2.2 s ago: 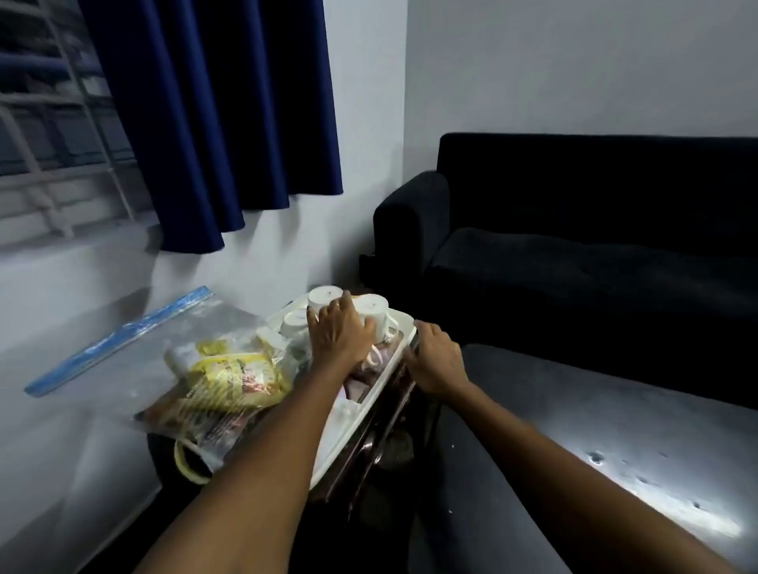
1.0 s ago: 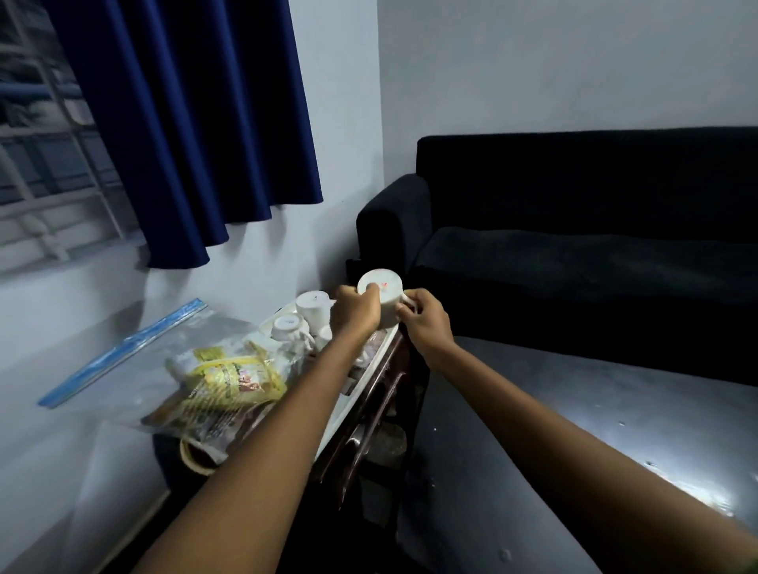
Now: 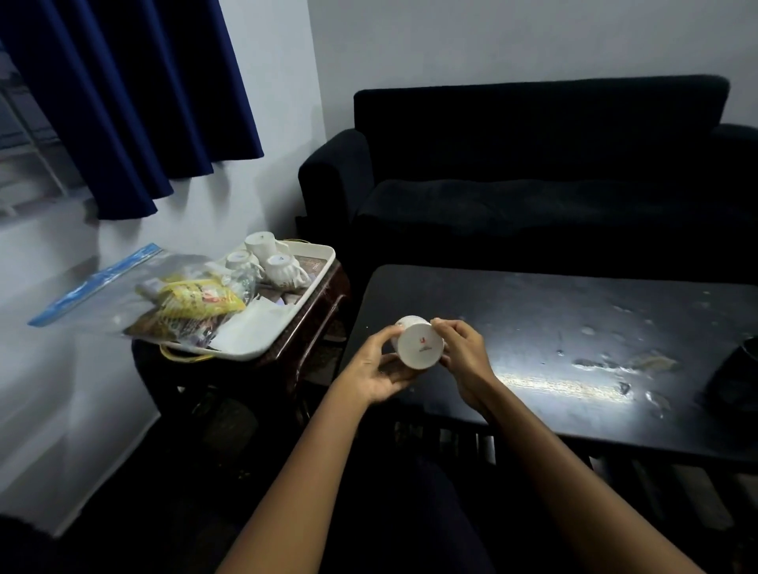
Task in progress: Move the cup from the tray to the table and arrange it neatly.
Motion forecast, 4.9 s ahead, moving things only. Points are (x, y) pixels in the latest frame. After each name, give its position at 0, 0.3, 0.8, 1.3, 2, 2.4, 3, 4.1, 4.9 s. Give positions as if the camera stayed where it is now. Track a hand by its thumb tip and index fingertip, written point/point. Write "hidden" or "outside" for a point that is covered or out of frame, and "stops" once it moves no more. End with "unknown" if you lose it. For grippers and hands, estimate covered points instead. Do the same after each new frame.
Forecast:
plain white mug: (418, 342) (426, 341) (432, 351) (455, 348) (474, 319) (475, 317) (467, 335) stops
plain white mug: (261, 245) (261, 245) (261, 245) (261, 245) (261, 245) (261, 245) (261, 245) (264, 245) (287, 223)
left hand: (408, 331)/(413, 352) (420, 344)/(423, 342) (435, 358)/(420, 321) (459, 363)/(443, 323) (478, 325)/(459, 297) (481, 318)/(454, 288) (382, 290)/(375, 270) (275, 247)/(250, 247) (307, 223)/(274, 221)
right hand: (435, 322)/(430, 328) (428, 323)/(440, 328) (433, 370)/(439, 327) (451, 368)/(465, 327) (474, 333)/(480, 301) (470, 327)/(482, 290) (391, 293)/(388, 277) (283, 253)/(283, 252) (317, 225)/(311, 220)

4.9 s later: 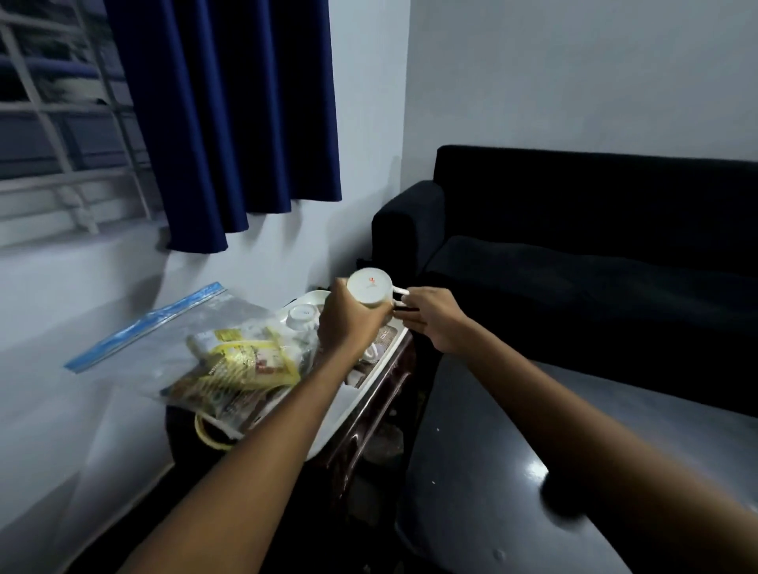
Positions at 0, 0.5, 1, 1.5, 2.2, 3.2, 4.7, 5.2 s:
plain white mug: (370, 292) (465, 366) (521, 412) (537, 435) (599, 485) (709, 547) (686, 492) (686, 492)
left hand: (393, 298)/(354, 287) (499, 386)/(438, 354) (554, 446)/(497, 386) (527, 404)/(505, 405) (624, 519)/(572, 449) (730, 568)/(685, 504) (598, 485)/(590, 449) (410, 403)/(405, 378)
right hand: (405, 301)/(400, 295) (515, 380)/(508, 380) (544, 391)/(522, 422) (553, 430)/(537, 412) (616, 532)/(613, 431) outside/(720, 507) (632, 497)/(619, 459) (432, 423)/(425, 392)

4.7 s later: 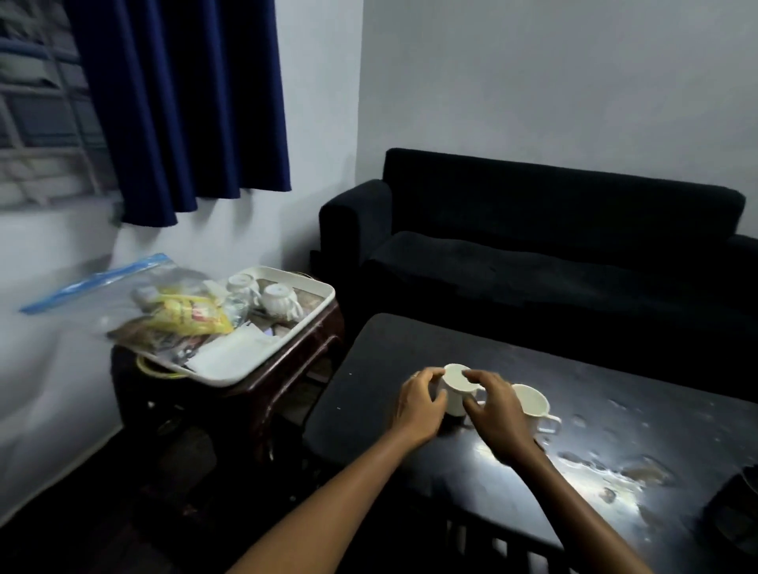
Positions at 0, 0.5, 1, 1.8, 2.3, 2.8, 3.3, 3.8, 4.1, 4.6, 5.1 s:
fluted white teacup: (280, 301) (280, 301) (278, 299) (277, 296) (286, 283) (354, 310) (382, 348) (407, 366) (419, 380) (439, 416) (448, 445)
left hand: (442, 389)/(443, 368) (314, 339)/(314, 323) (279, 311)/(268, 300) (283, 299)/(267, 291) (285, 293)/(279, 285) (332, 320)/(338, 314) (370, 320)/(377, 347) (403, 355)/(404, 366) (415, 387)/(420, 370) (432, 435)/(427, 393) (448, 464)/(441, 415)
right hand: (466, 398)/(463, 375) (331, 354)/(330, 333) (290, 316)/(300, 301) (292, 317)/(287, 316) (307, 298)/(300, 300) (382, 325)/(376, 314) (417, 360)/(408, 344) (439, 377)/(428, 354) (433, 369)/(440, 356) (435, 430)/(447, 384) (439, 470)/(457, 416)

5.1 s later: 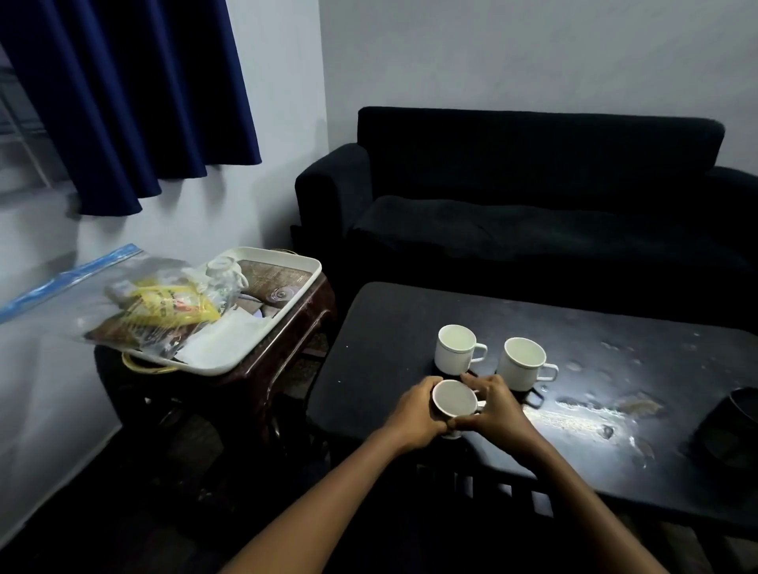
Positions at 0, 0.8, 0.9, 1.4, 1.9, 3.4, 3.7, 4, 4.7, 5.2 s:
fluted white teacup: (223, 273) (223, 273) (223, 273) (223, 273) (223, 273) (273, 255) (313, 288) (360, 321) (410, 356) (463, 383)
left hand: (455, 423)/(444, 377) (455, 411)/(442, 359) (458, 412)/(438, 358) (398, 359)/(398, 339) (280, 299)/(279, 284) (285, 261)/(256, 242) (325, 292)/(294, 274) (369, 328)/(343, 304) (411, 342)/(406, 345) (461, 388)/(453, 358)
right hand: (447, 429)/(460, 376) (450, 416)/(463, 367) (452, 417)/(470, 362) (426, 361)/(423, 342) (299, 311)/(294, 300) (293, 273)/(293, 266) (339, 302)/(341, 295) (370, 307)/(360, 323) (414, 377)/(427, 331) (466, 406)/(473, 356)

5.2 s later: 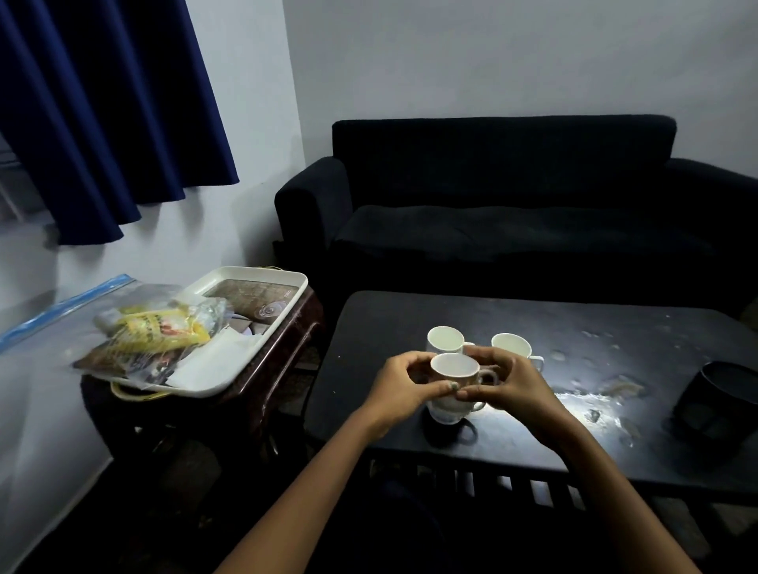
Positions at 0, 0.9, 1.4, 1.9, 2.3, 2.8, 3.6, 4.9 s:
plain white mug: (445, 341) (445, 341) (445, 341) (446, 341) (443, 341) (438, 327) (433, 303) (433, 307)
fluted white teacup: (454, 380) (525, 410) (524, 402) stops
left hand: (452, 385)/(442, 357) (528, 416)/(519, 388) (528, 407)/(505, 370) (446, 350)/(447, 332) (433, 362)/(440, 335) (425, 354)/(431, 320) (427, 331)/(428, 294) (497, 364)/(502, 334)
right hand: (458, 402)/(461, 353) (523, 431)/(525, 384) (523, 421)/(531, 372) (459, 361)/(457, 338) (438, 354)/(440, 345) (436, 338)/(435, 325) (433, 328)/(435, 296) (538, 373)/(519, 358)

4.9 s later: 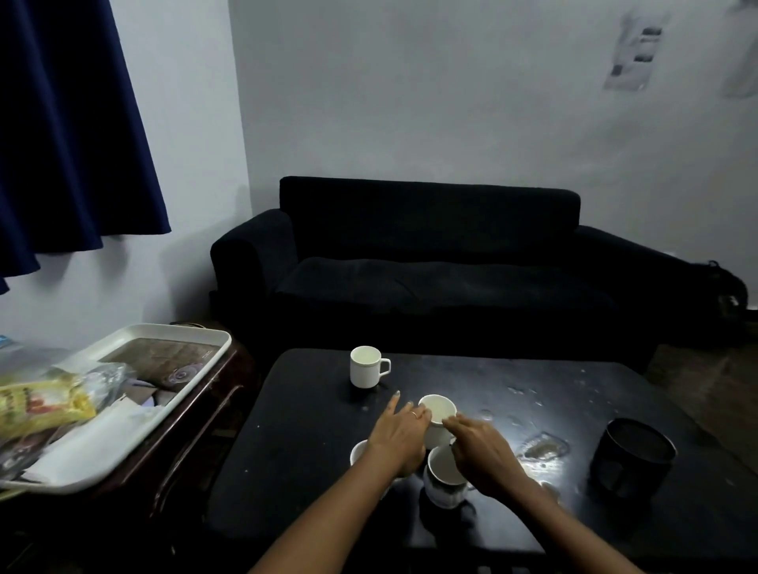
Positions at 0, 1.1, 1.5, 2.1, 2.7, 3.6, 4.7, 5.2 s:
plain white mug: (437, 418) (424, 390) (420, 374) (416, 363) stops
fluted white teacup: (361, 456) (361, 456) (361, 456) (361, 456) (361, 456) (372, 464) (360, 426) (361, 397)
left hand: (420, 431)/(426, 398) (416, 420)/(414, 375) (421, 405)/(411, 362) (419, 399)/(407, 354) (390, 403)/(391, 380) (355, 553)/(361, 499) (348, 495)/(353, 453) (352, 456)/(349, 415)
right hand: (460, 439)/(442, 423) (427, 411)/(419, 388) (424, 397)/(417, 371) (430, 392)/(417, 360) (416, 406)/(399, 395) (379, 534)/(369, 486) (361, 464)/(360, 442) (362, 455)/(359, 412)

